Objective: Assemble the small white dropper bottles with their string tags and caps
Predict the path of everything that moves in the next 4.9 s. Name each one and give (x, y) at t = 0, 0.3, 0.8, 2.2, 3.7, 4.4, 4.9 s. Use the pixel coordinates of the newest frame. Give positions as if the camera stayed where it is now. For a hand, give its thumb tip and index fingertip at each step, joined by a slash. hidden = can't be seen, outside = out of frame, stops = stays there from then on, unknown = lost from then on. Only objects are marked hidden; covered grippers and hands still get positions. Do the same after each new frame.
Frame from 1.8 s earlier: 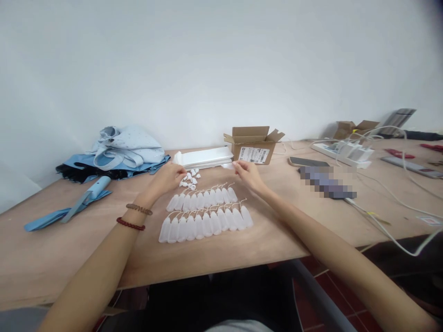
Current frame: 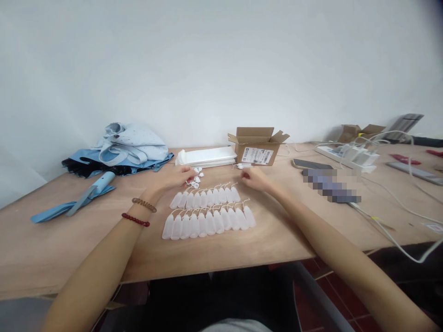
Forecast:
small white dropper bottle with string: (235, 195) (236, 194) (233, 174) (221, 176) stops
small white cap: (193, 172) (209, 175) (214, 174) stops
left hand: (200, 174)/(195, 180) (213, 177)/(211, 177) (218, 175)/(216, 176) (217, 173)/(215, 176) (219, 179)/(213, 163) (218, 176)/(213, 166) (219, 176)/(216, 181)
right hand: (245, 179)/(243, 181) (237, 192)/(245, 196) (233, 178)/(238, 183) (221, 180)/(227, 181) stops

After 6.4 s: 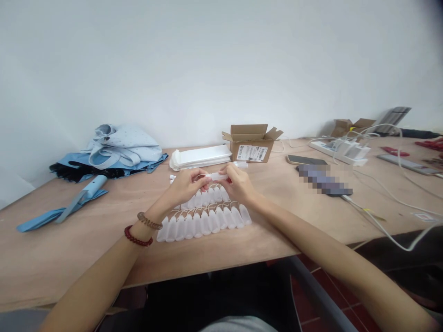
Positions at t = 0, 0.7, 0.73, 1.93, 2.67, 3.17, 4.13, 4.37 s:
small white dropper bottle with string: (215, 176) (214, 177) (214, 177) (231, 165) (243, 167) stops
small white cap: (208, 176) (207, 175) (207, 176) (227, 163) (237, 166) stops
left hand: (213, 178)/(210, 185) (211, 178)/(209, 188) (210, 178)/(209, 188) (182, 171)/(181, 176) (178, 187)/(176, 189) unknown
right hand: (216, 179)/(221, 178) (217, 179)/(220, 178) (217, 179)/(220, 178) (234, 162)/(236, 166) (247, 170)/(246, 166) (248, 167)/(246, 164) (229, 186)/(235, 191) (225, 188)/(236, 193)

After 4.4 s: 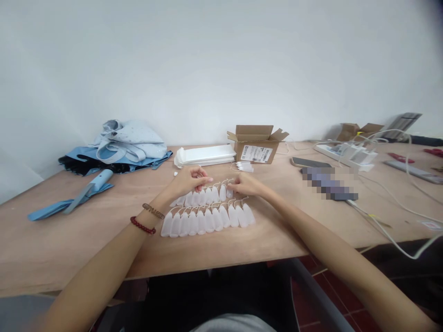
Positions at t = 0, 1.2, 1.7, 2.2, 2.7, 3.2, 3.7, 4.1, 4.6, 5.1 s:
small white dropper bottle with string: (230, 192) (218, 177) (220, 175) (220, 177) (220, 179) (219, 178) (220, 178) (219, 179) (219, 176) (218, 174)
left hand: (214, 180)/(207, 180) (214, 175)/(216, 172) (215, 176)/(216, 172) (216, 178)/(216, 177) (217, 179)/(216, 182) (217, 176)/(214, 185) stops
right hand: (229, 187)/(239, 193) (223, 177)/(220, 183) (223, 170)/(225, 174) (223, 170)/(225, 174) (222, 171)/(224, 175) (222, 170)/(224, 174) (222, 170)/(225, 174) (222, 171)/(224, 176) stops

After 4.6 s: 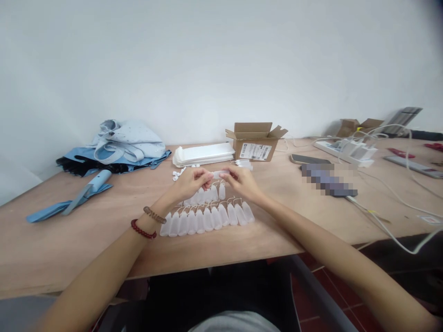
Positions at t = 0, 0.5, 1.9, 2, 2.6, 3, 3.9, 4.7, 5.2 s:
small white dropper bottle with string: (217, 175) (216, 173) (246, 168) (246, 167) (248, 171) stops
small white cap: (211, 174) (210, 173) (240, 168) (240, 167) (240, 169) (240, 171) hidden hidden hidden
left hand: (216, 175)/(211, 184) (214, 172)/(212, 183) (201, 170)/(201, 166) (204, 173)/(205, 170) (223, 198)/(226, 194) (229, 204)/(227, 195) (224, 195)/(218, 197) (176, 176)/(177, 178) (178, 177)/(178, 176)
right hand: (220, 174)/(219, 177) (221, 171)/(220, 176) (247, 169)/(247, 166) (246, 169)/(245, 165) (227, 184)/(221, 189) (226, 187)/(222, 193) (223, 178)/(224, 181) (218, 186)/(221, 186) (218, 195)/(222, 194)

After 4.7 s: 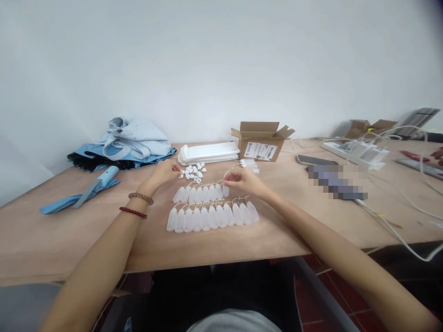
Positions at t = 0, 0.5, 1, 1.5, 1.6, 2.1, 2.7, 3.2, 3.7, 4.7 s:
small white dropper bottle with string: (226, 189) (226, 187) (226, 176) (224, 178) (224, 178) (222, 176) (223, 175) (224, 176) (221, 174) (234, 169)
small white cap: hidden (182, 171) (220, 172) (218, 174) (218, 174) (216, 173) (217, 173) (218, 173) (214, 173) (228, 169)
left hand: (181, 173)/(182, 175) (183, 175)/(184, 173) (222, 176)/(221, 171) (221, 175)/(218, 174) (221, 174)/(217, 174) (218, 173)/(218, 172) (219, 173)/(219, 176) (220, 175)/(221, 178) (217, 167)/(214, 181) (194, 165)/(196, 169)
right hand: (223, 184)/(225, 184) (223, 193)/(227, 192) (220, 183)/(224, 183) (220, 182)/(224, 180) (220, 181)/(223, 179) (220, 178)/(219, 180) (224, 171)/(224, 180) (224, 170)/(227, 174) (222, 178)/(220, 173) (235, 169)/(237, 175)

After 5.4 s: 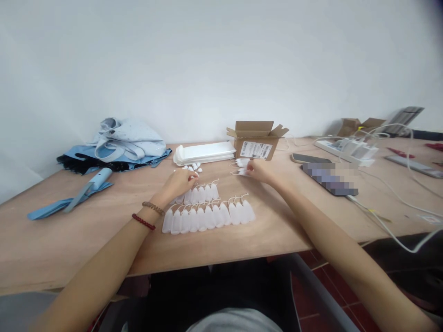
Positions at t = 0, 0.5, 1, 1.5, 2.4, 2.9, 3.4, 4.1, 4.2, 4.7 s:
small white dropper bottle with string: (215, 192) (215, 192) (215, 192) (215, 191) (214, 185) (217, 181) (217, 179) stops
small white cap: hidden hidden (196, 169) (202, 167) (211, 175) (211, 177) stops
left hand: (197, 179)/(199, 183) (197, 179)/(199, 178) (202, 167)/(203, 170) (207, 167)/(206, 169) (210, 174)/(209, 174) (213, 177)/(213, 176) (214, 176)/(212, 175) (216, 182)/(211, 175) (215, 177)/(213, 178) (218, 181)/(219, 181)
right hand: (247, 172)/(249, 173) (250, 174)/(246, 176) (250, 174)/(248, 176) (221, 189)/(214, 192) (216, 189)/(212, 186) (221, 183)/(217, 185) (220, 173)/(220, 177) stops

